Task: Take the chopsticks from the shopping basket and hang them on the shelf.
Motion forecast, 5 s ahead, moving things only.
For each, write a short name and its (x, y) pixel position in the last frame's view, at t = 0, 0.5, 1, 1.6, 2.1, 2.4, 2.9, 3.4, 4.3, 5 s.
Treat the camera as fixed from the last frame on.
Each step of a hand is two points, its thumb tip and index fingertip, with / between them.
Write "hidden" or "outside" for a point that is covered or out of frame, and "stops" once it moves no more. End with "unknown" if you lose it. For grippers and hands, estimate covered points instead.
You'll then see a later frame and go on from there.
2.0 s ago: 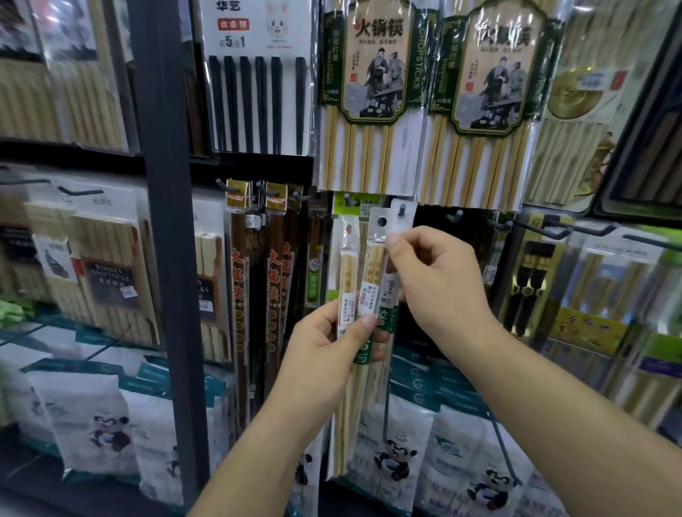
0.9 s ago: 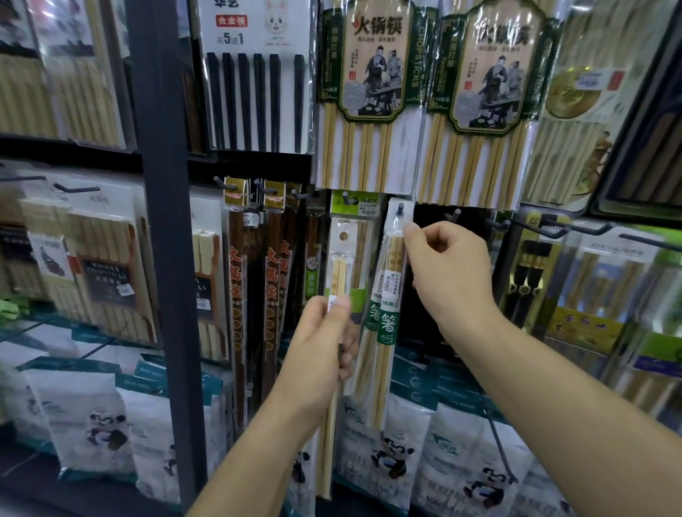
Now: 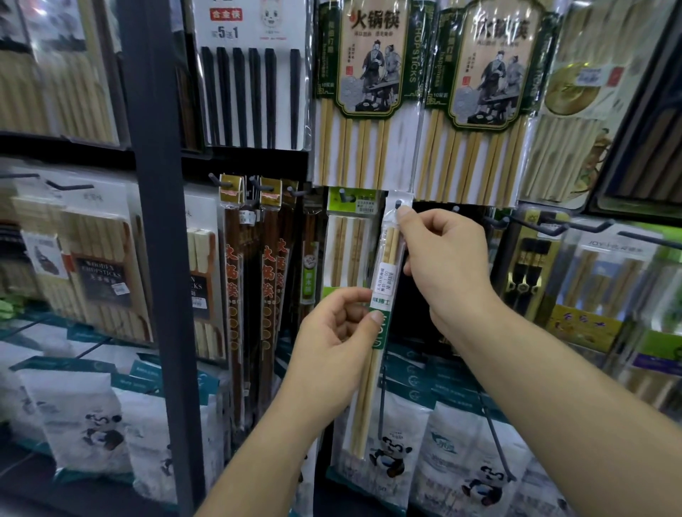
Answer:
clear chopstick pack with dark green label: (378, 325) (383, 329) (381, 311) (386, 297) (385, 294) (381, 293) hidden hidden hidden hidden
left hand: (378, 314)/(380, 294) (379, 320)/(380, 299) (387, 243)/(368, 224) (399, 214)/(394, 220) (401, 285)/(390, 273) (368, 456)/(371, 448) outside outside outside outside
right hand: (405, 206)/(398, 241) (404, 211)/(402, 247) (404, 258)/(406, 239) (404, 243)/(402, 224) (409, 301)/(411, 278) (415, 501)/(413, 511) outside outside outside outside

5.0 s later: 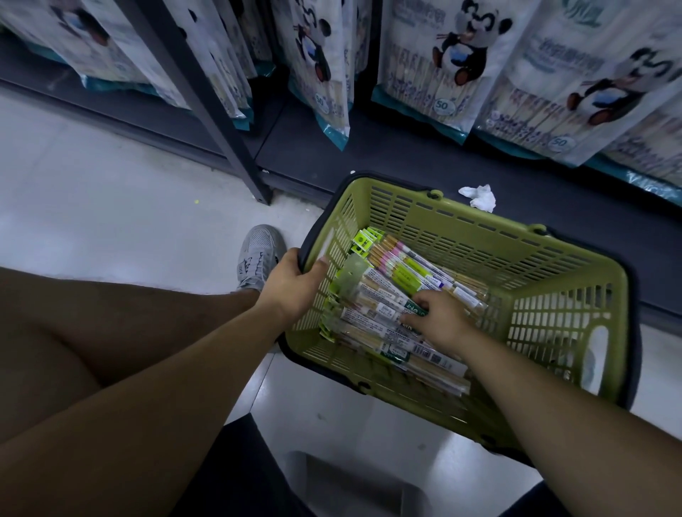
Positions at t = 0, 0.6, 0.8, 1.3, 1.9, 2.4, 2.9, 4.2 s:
bunch of clear chopstick packs with dark green labels: (396, 298) (350, 254) (315, 250) (287, 265) (290, 264) (291, 264) (304, 254) hidden
small bunch of clear chopstick packs: (396, 352) (396, 352) (396, 352) (378, 340) (399, 334) (388, 350) (397, 275) hidden
left hand: (326, 252)/(320, 262) (379, 243)/(380, 242) (323, 220)/(334, 232) (312, 241)/(307, 246) (311, 237)/(302, 239) (311, 237)/(303, 237) (328, 226)/(324, 239) unknown
right hand: (399, 314)/(410, 312) (357, 268)/(365, 275) (350, 274)/(355, 292) (393, 360)/(399, 331) (408, 335)/(411, 334) (396, 366)/(399, 354) (383, 282)/(385, 282) unknown

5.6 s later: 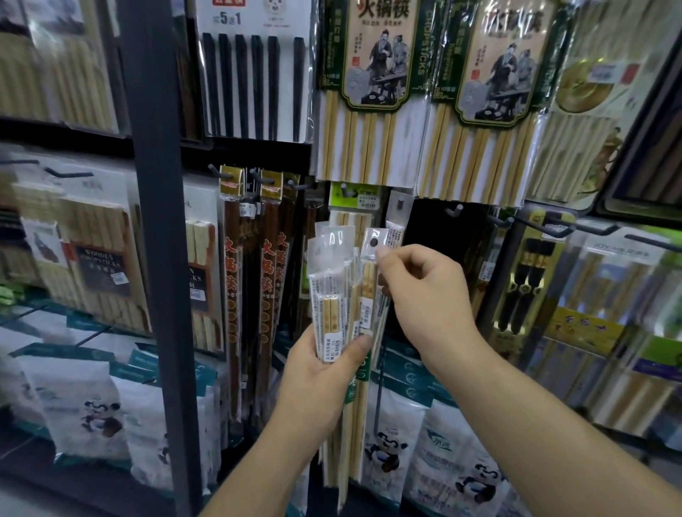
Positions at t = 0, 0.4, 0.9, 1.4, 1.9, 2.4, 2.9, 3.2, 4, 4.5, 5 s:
bunch of clear chopstick packs with dark green labels: (335, 346) (330, 345) (328, 344) (323, 340) (323, 340) (316, 338) (312, 342) (314, 345) (314, 349) (316, 348) (319, 352)
clear chopstick pack with dark green label: (363, 346) (382, 323) (383, 312) (382, 308) (378, 297) hidden hidden hidden hidden hidden hidden
clear chopstick pack with dark green label: hidden hidden (343, 376) (338, 369) (345, 370) (367, 325) (379, 318) (383, 297) (396, 316) hidden hidden
clear chopstick pack with barcode: hidden hidden hidden hidden hidden hidden hidden hidden (366, 316) (380, 317) (380, 288)
left hand: (367, 337)/(361, 311) (354, 328)/(352, 310) (351, 327)/(349, 315) (349, 325)/(350, 313) (362, 321)/(358, 307) (346, 314)/(350, 297) (337, 324)/(343, 324) (338, 325)/(343, 315) (341, 312)/(344, 304) (338, 319)/(345, 311) (341, 323)/(344, 306)
right hand: (384, 244)/(378, 273) (407, 216)/(396, 235) (411, 208)/(399, 226) (411, 206)/(398, 231) (373, 250)/(368, 268) (397, 221)/(391, 240) (409, 215)/(400, 239) (413, 226)/(407, 251) (388, 221)/(379, 247) (406, 213)/(394, 242) (373, 255)/(371, 276)

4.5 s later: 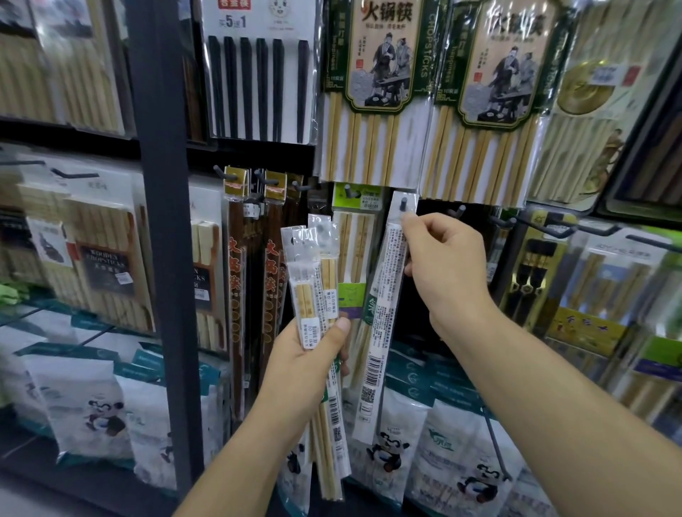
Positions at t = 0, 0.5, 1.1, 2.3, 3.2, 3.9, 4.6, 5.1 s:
bunch of clear chopstick packs with dark green labels: (320, 346) (323, 351) (327, 356) (329, 361) (314, 362) (329, 372) (338, 367) (332, 354)
clear chopstick pack with barcode: (384, 317) (384, 287) hidden hidden hidden hidden hidden hidden
clear chopstick pack with dark green label: hidden hidden (363, 322) (387, 296) hidden hidden hidden hidden
clear chopstick pack with dark green label: hidden hidden hidden (353, 334) (388, 327) (387, 323) (383, 297) hidden
clear chopstick pack with barcode: hidden hidden hidden hidden hidden hidden (348, 372) (379, 321)
left hand: (341, 318)/(349, 310) (344, 322)/(347, 305) (354, 320)/(358, 302) (367, 339)/(368, 320) (335, 315)/(344, 332) (336, 318)/(349, 322) (359, 322)/(370, 312) (346, 316)/(358, 327)
right hand: (409, 213)/(397, 241) (377, 255)/(375, 275) (378, 245)/(373, 267) (385, 247)/(381, 273) (409, 215)/(397, 246) (411, 209)/(404, 245) (367, 265)/(363, 281) (410, 212)/(402, 236)

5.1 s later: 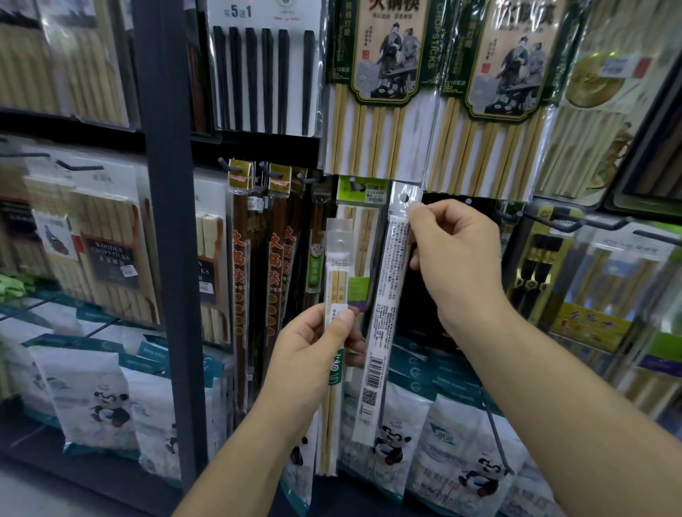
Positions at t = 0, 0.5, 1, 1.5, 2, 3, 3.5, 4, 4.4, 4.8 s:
bunch of clear chopstick packs with dark green labels: (336, 346) (329, 342) (339, 346) (343, 328) (333, 324) (384, 317) (387, 300) (391, 283) (395, 285) (390, 289)
clear chopstick pack with barcode: (384, 314) (384, 307) (394, 270) hidden hidden hidden hidden hidden hidden hidden
clear chopstick pack with barcode: hidden hidden (360, 319) (379, 307) (388, 297) hidden hidden hidden hidden hidden
left hand: (350, 309)/(362, 321) (341, 310)/(358, 307) (356, 312)/(359, 297) (355, 309)/(361, 303) (341, 297)/(354, 293) (384, 313)/(384, 288) (396, 225)/(388, 221) (397, 216)/(401, 214) (394, 248)/(404, 251) (350, 374)/(360, 363)
right hand: (415, 205)/(408, 230) (417, 206)/(412, 237) (388, 232)/(378, 263) (419, 201)/(407, 227) (420, 209)/(414, 241) (419, 217)/(407, 242) (403, 251)/(412, 226) (409, 235)/(411, 216) (408, 255)/(401, 244) (404, 439)/(395, 430)

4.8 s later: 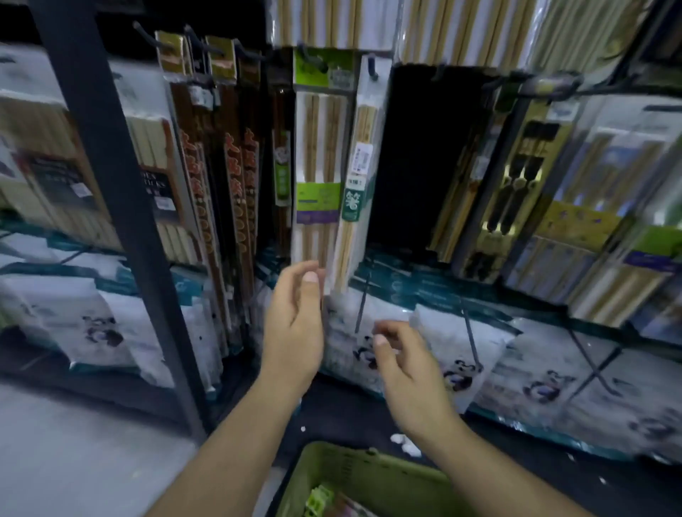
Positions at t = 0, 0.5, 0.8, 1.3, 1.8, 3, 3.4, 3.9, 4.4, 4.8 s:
left hand: (314, 272)/(328, 264) (274, 516)/outside outside outside (327, 511)/outside (285, 509)/outside (303, 511)/outside (321, 489)/(315, 491) (300, 515)/(294, 515) (304, 508)/(300, 512)
right hand: (374, 335)/(367, 328) outside outside outside outside outside outside outside outside outside

